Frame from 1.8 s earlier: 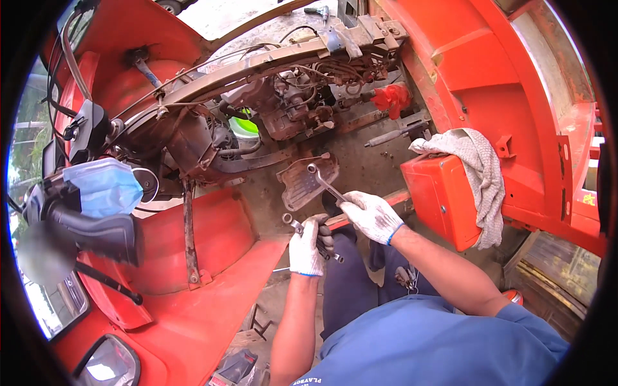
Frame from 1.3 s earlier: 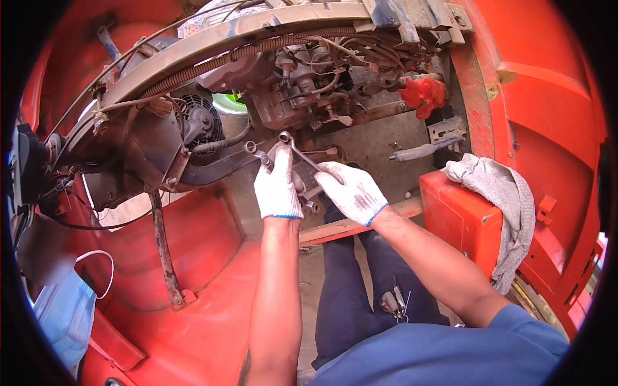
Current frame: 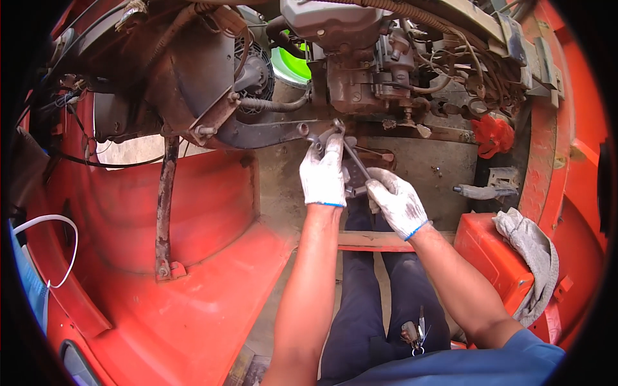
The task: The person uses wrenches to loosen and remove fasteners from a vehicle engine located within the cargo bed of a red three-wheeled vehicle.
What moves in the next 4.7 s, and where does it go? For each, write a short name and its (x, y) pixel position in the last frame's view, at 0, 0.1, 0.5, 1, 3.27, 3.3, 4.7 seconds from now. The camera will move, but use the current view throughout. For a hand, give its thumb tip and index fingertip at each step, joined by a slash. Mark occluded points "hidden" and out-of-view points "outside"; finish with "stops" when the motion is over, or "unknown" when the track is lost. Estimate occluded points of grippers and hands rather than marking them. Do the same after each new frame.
offset ring wrench: (354, 159) (349, 143) (307, 85) (321, 98) (302, 84) (303, 84) (303, 53)
bunch of socket wrenches: (323, 154) (326, 148) (287, 66) (304, 93) outside outside outside
left hand: (335, 136)/(336, 132) (332, 122)/(333, 120) (300, 64)/(304, 64) (307, 77)/(308, 73) (317, 108)/(300, 92) (317, 105)/(304, 92) (308, 58)/(299, 54)
right hand: (371, 184)/(367, 178) (359, 158)/(359, 146) (312, 94)/(317, 91) (342, 108)/(332, 107) outside outside outside

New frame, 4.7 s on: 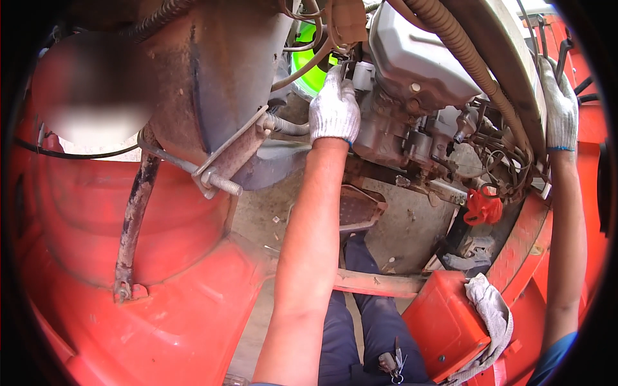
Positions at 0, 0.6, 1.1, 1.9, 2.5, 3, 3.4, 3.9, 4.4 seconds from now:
offset ring wrench: (343, 73) (323, 71) (343, 62) (342, 60) (337, 64) (349, 61) (352, 58) (357, 54) hidden
left hand: (348, 83)/(336, 71) (324, 84)/(313, 83) (346, 66)/(339, 54) (347, 64)/(340, 57) (336, 68)/(328, 55) (348, 64)/(345, 56) (307, 74)/(297, 70) (359, 60)/(356, 46) (333, 61)/(334, 54)
right hand: (544, 64)/(538, 55) (542, 61)/(536, 53) (546, 64)/(538, 57) (539, 60)/(532, 53) (542, 63)/(535, 55) (542, 65)/(537, 55) (539, 59)/(532, 49) (555, 72)/(551, 69) (541, 63)/(535, 65)

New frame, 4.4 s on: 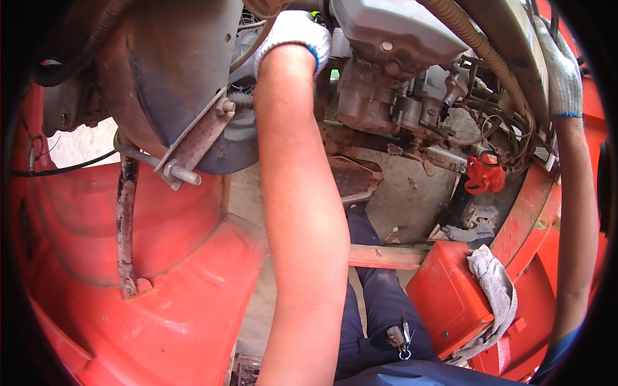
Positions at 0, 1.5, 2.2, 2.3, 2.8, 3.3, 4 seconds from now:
left hand: (306, 33)/(308, 26) (326, 28)/(320, 17) (317, 28)/(314, 23) (309, 34)/(306, 25) (300, 27)/(295, 32) (314, 32)/(306, 18) (310, 30)/(306, 24)
right hand: (536, 24)/(530, 25) (537, 22)/(533, 28) (542, 33)/(541, 40) (527, 21)/(529, 27) (532, 10)/(521, 17) (531, 24)/(533, 24) (534, 20)/(531, 27)

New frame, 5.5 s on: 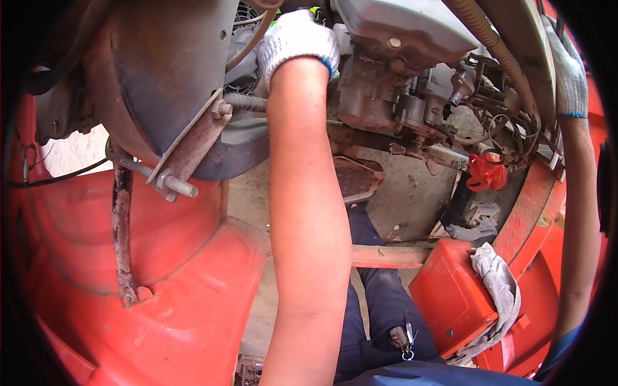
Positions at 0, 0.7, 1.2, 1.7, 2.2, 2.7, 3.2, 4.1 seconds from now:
offset ring wrench: hidden (313, 24) (314, 25) (315, 26) (281, 55) (293, 32) (307, 20) (298, 24)
left hand: (305, 30)/(301, 24) (317, 27)/(312, 23) (292, 40)/(292, 38) (322, 34)/(313, 25) (286, 83)/(270, 81) (292, 39)/(286, 37) (314, 26)/(306, 15) (297, 39)/(295, 23)

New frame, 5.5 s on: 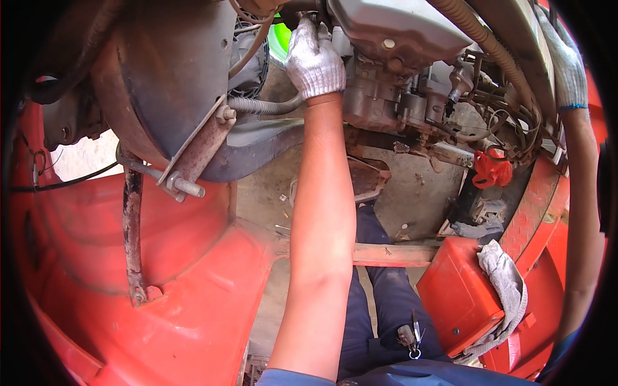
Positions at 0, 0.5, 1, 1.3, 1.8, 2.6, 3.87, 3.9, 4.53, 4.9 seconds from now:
left hand: (317, 32)/(305, 18) (319, 22)/(313, 20) (314, 27)/(307, 20) (319, 28)/(316, 17) (310, 18)/(308, 12) (313, 27)/(305, 14) (310, 32)/(305, 34) (308, 35)/(301, 39) (314, 28)/(310, 25) (322, 12)/(321, 9)

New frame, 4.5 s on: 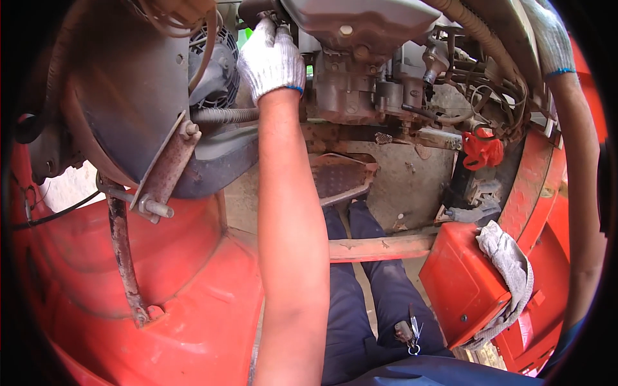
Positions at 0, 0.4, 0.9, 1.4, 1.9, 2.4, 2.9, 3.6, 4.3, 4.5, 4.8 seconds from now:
offset ring wrench: (274, 23) hidden hidden hidden hidden hidden hidden hidden (271, 64) (275, 81) (269, 76)
bunch of socket wrenches: hidden hidden hidden hidden hidden (441, 214) (370, 177) hidden hidden hidden hidden
left hand: (278, 27)/(275, 24) (284, 9)/(285, 6) (262, 17)/(259, 24) outside/(264, 1) outside outside outside (238, 15)/(232, 6) (269, 80)/(257, 52) (255, 89)/(249, 68) (240, 118)/(218, 95)

